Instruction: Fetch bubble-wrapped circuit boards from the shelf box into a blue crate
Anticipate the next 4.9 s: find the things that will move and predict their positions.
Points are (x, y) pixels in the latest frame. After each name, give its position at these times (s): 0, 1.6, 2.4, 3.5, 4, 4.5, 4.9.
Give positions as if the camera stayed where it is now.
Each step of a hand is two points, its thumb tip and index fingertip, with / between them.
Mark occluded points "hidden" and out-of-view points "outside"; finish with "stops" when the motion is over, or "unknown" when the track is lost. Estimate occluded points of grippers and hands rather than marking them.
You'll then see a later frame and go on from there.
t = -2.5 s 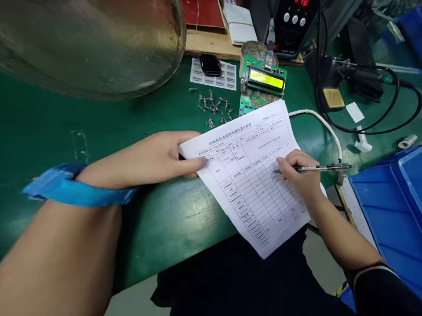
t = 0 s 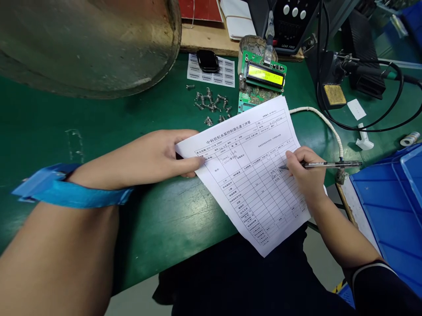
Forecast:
printed paper form: hidden (252, 173) (252, 173) (280, 196) (271, 200) (244, 210) (236, 248)
printed paper form with backing sheet: hidden hidden hidden hidden (366, 155) (307, 181) (268, 198)
ballpoint pen: (319, 165) (331, 163) (329, 165) (361, 173) (403, 188) (339, 179) (354, 177)
right hand: (289, 154)/(296, 173) (303, 152)/(308, 172) (299, 155)/(306, 174) (346, 147)/(331, 138) (361, 145)/(352, 149) (325, 153)/(328, 154) (361, 156)/(357, 130)

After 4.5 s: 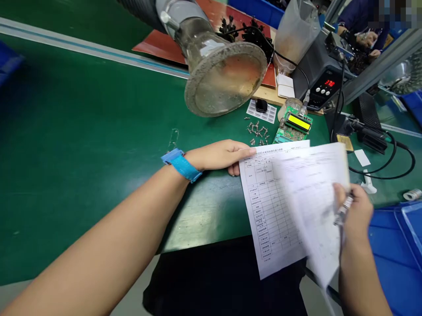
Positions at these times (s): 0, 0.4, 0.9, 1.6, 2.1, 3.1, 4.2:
printed paper form: (267, 211) (256, 240) (257, 227) (256, 226) (257, 228) (258, 229) (260, 231)
printed paper form with backing sheet: (315, 206) (286, 206) (281, 200) (281, 198) stops
ballpoint pen: (344, 209) (356, 205) (325, 197) (311, 195) (318, 203) (319, 212) (321, 193)
left hand: (258, 153)/(249, 167) (257, 170)/(248, 166) stops
right hand: (333, 184)/(336, 186) (361, 187)/(359, 170) (302, 183)/(299, 196) (283, 184)/(287, 198) (289, 190)/(292, 205) (288, 200)/(294, 213) (301, 182)/(301, 195)

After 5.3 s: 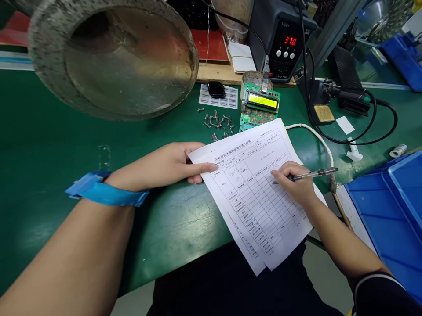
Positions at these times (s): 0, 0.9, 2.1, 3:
right hand: (273, 172)/(283, 185) (276, 170)/(290, 183) stops

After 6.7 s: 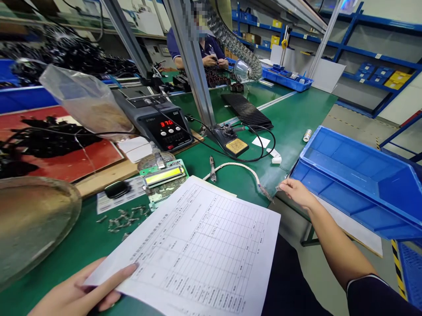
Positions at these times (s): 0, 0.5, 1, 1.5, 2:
printed paper form: hidden hidden outside outside (209, 287)
printed paper form with backing sheet: hidden hidden (203, 258) (224, 260) (234, 181)
right hand: (279, 185)/(281, 190) (274, 153)/(274, 151) (281, 142)/(281, 143) (235, 198)/(240, 197) (224, 169)/(225, 156)

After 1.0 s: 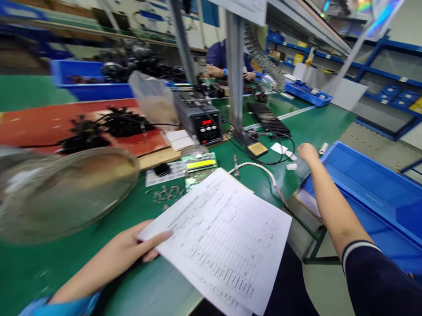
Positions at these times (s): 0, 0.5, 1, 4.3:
printed paper form: (214, 298) (215, 291) (249, 243) hidden
printed paper form with backing sheet: (224, 237) (246, 240) (258, 176) (254, 180)
left hand: (178, 231)/(158, 245) (163, 226)/(155, 241) (157, 230)/(167, 231) outside
right hand: (300, 150)/(300, 152) (255, 192)/(258, 193) (250, 165)/(252, 155) (244, 193)/(240, 194)

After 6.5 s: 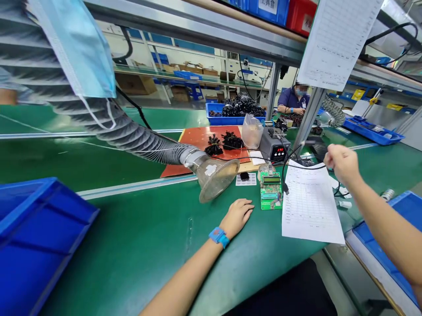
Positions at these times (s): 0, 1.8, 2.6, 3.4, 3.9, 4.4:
printed paper form with backing sheet: (310, 202) (310, 202) (296, 166) (213, 185) outside (44, 229)
black power cable: (300, 165) (305, 227) (305, 227) (305, 227) (305, 227) hidden
green clipboard with forms: (338, 42) (338, 42) (338, 42) (311, 13) (259, 124) (271, 161)
left hand: (251, 210)/(255, 208) (232, 303)/(233, 270) (246, 197)/(233, 183) unknown
right hand: (328, 147)/(329, 163) (289, 187)/(287, 192) (313, 140)/(307, 146) (323, 61)/(323, 60) (277, 47)/(264, 50) (261, 94)/(238, 88)

